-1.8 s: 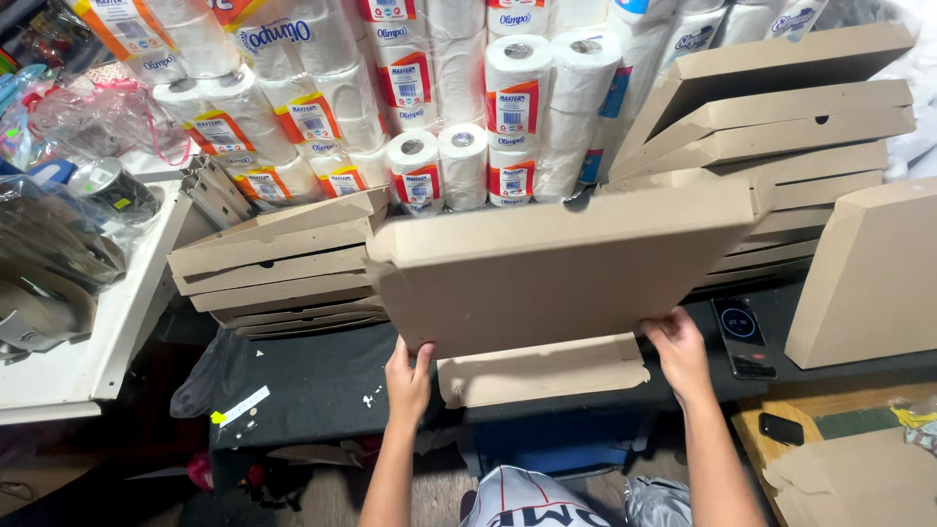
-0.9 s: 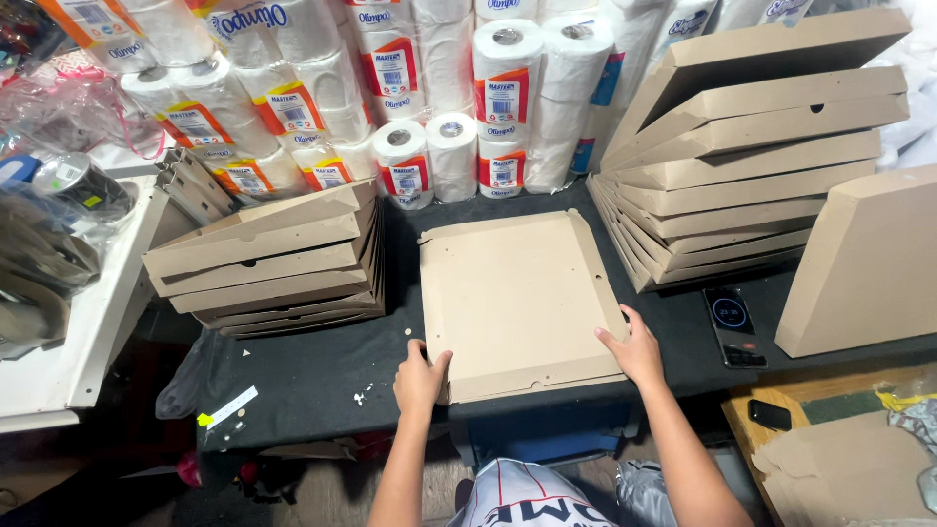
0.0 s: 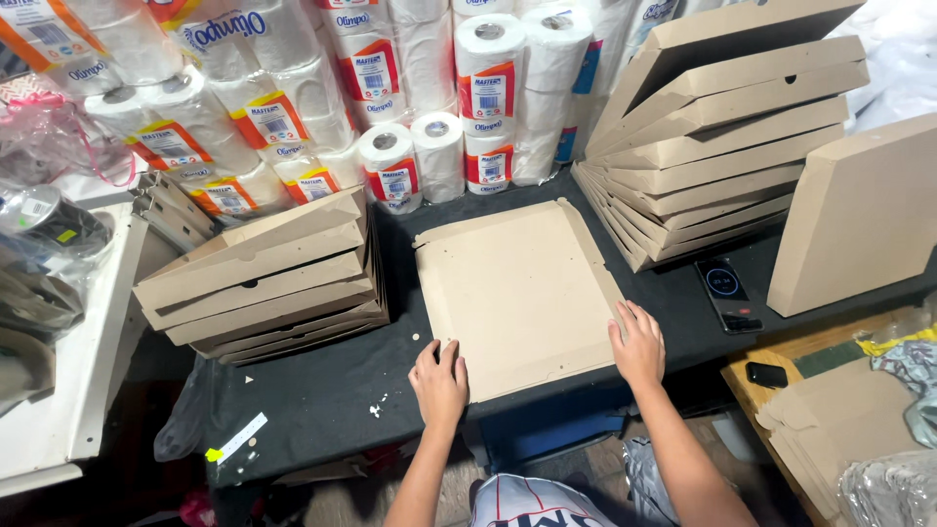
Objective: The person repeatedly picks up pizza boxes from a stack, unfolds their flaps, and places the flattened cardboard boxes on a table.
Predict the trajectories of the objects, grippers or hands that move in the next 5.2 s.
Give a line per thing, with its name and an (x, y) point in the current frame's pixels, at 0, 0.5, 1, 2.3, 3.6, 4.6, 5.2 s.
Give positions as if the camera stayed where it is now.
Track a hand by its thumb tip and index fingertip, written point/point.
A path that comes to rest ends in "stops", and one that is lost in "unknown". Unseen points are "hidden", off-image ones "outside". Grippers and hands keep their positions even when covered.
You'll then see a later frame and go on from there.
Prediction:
brown cardboard pizza box: (861, 215) (861, 215) (861, 215) (894, 196) (587, 349) (526, 301) (526, 301)
left hand: (461, 359)/(456, 344) (470, 365)/(474, 356) (603, 359)/(607, 352) (832, 260)/(805, 249) (541, 410)/(543, 412) (580, 386)/(579, 391) (585, 379)/(575, 381)
right hand: (610, 321)/(618, 303) (615, 359)/(626, 335) (692, 370)/(701, 347) (814, 328)/(826, 310) (640, 329)/(631, 312) (597, 372)/(602, 339) (606, 376)/(604, 348)

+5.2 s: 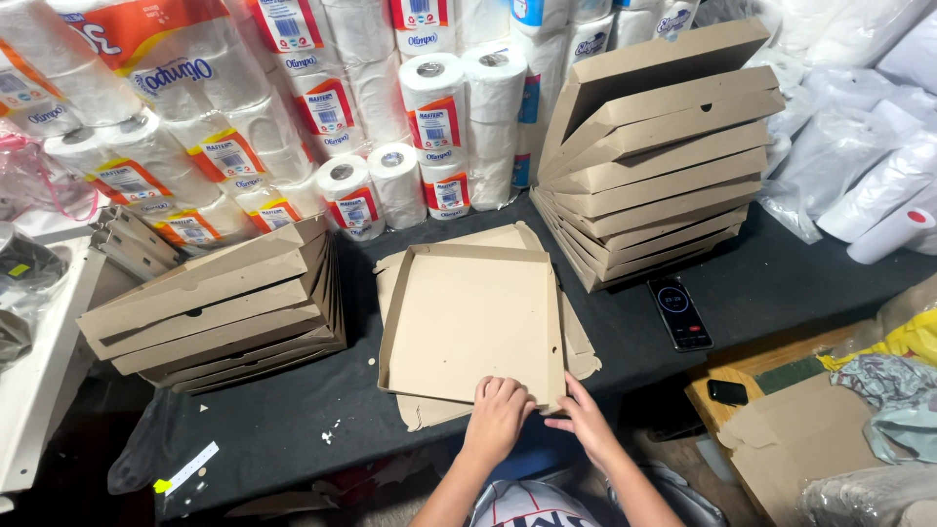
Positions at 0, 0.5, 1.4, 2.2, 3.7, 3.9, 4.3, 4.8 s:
brown cardboard pizza box: (474, 325) (504, 321) (472, 312) (477, 327) (480, 329) (483, 330) (477, 337) (463, 327)
left hand: (534, 402)/(525, 404) (468, 411)/(452, 408) (502, 414)/(502, 415) (524, 414)/(530, 408) (485, 420)/(475, 421) (450, 445)/(445, 436) (454, 460)/(456, 456) (482, 427)/(481, 429)
right hand: (560, 398)/(560, 370) (613, 352)/(607, 341) (527, 381)/(543, 345) (571, 383)/(557, 379) (584, 359)/(585, 340) (588, 342)/(583, 333) (584, 317)/(574, 317) (533, 357)/(553, 322)

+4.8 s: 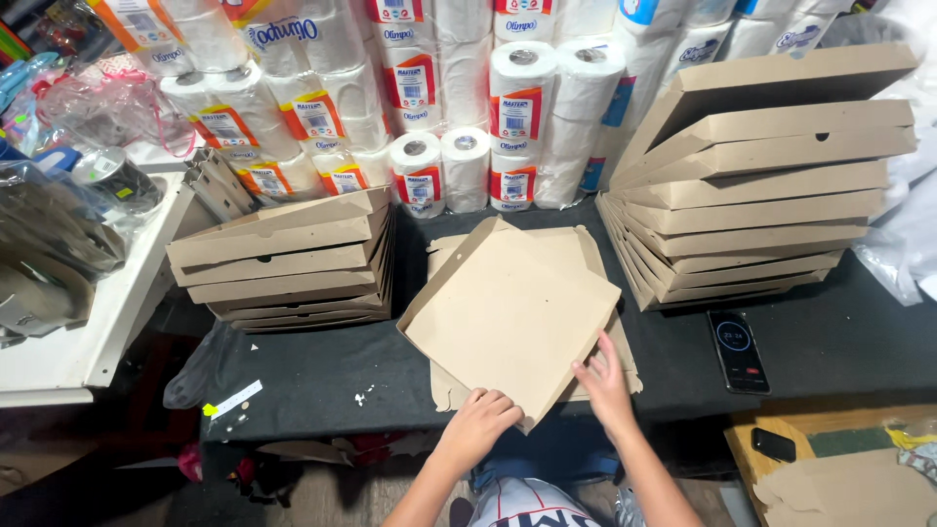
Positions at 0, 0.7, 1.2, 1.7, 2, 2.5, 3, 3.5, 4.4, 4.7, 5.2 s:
brown cardboard pizza box: (509, 319) (542, 334) (538, 331) (539, 326) (539, 325) (541, 338) (540, 337) (564, 350) (551, 283) (525, 271) (525, 315)
left hand: (512, 421)/(511, 423) (516, 420)/(503, 416) (494, 434)/(495, 434) (498, 417)/(501, 418) (504, 407)/(497, 409) (454, 390)/(469, 387) (434, 381)/(437, 378) (448, 396)/(401, 332) (442, 341)/(436, 352) (425, 328)/(426, 338) (443, 346)/(431, 355)
right hand: (575, 363)/(601, 332) (642, 374)/(643, 345) (639, 334)/(634, 317) (525, 423)/(523, 408) (531, 435)/(523, 436) (601, 443)/(607, 450) (656, 418)/(643, 423) (710, 348)/(730, 337) (637, 335)/(649, 328) (641, 324)/(643, 318) (619, 345)/(629, 346)

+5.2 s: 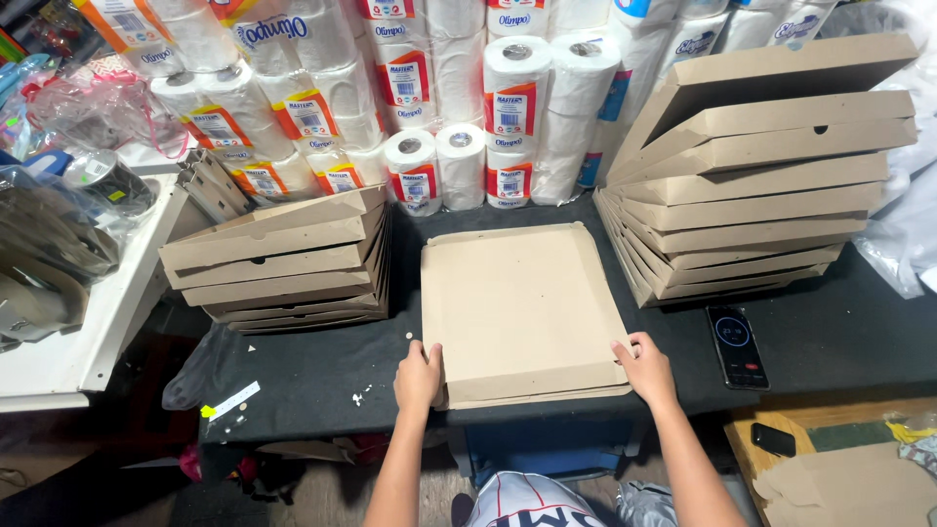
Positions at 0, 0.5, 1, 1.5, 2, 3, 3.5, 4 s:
brown cardboard pizza box: (764, 85) (764, 85) (764, 85) (763, 90) (767, 77) (573, 243) (517, 318) (514, 304)
left hand: (438, 345)/(427, 354) (466, 344)/(464, 353) (591, 232)/(583, 224) (687, 107)/(661, 57) (699, 91)/(695, 50) (558, 366)/(558, 335) (537, 414)/(531, 404) (550, 403)/(549, 407)
right hand: (615, 342)/(625, 343) (609, 373)/(615, 352) (648, 295)/(657, 274) (673, 227)/(685, 202) (678, 225)/(689, 200) (622, 320)/(618, 299) (604, 356)/(583, 353) (564, 397)/(566, 389)

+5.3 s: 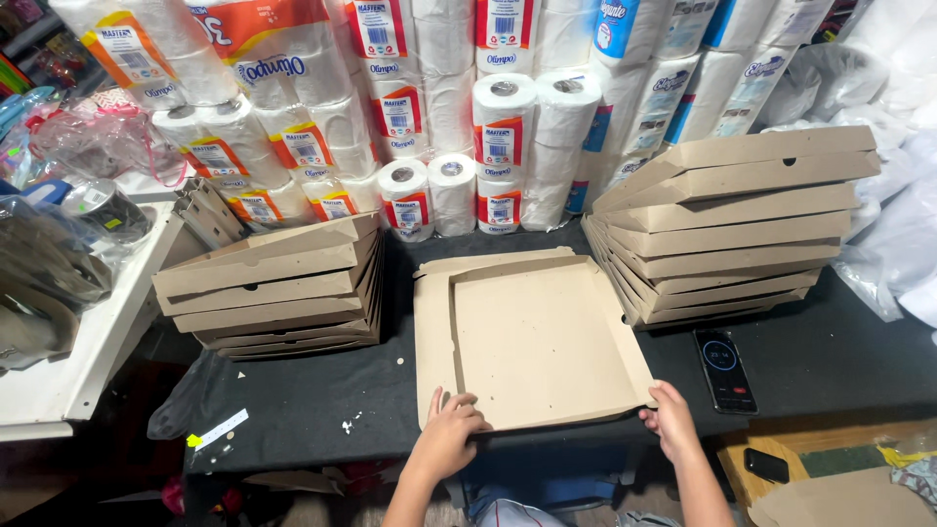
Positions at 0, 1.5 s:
left hand: (466, 444)/(487, 432) (475, 423)/(461, 423)
right hand: (650, 389)/(646, 381) (631, 382)/(620, 367)

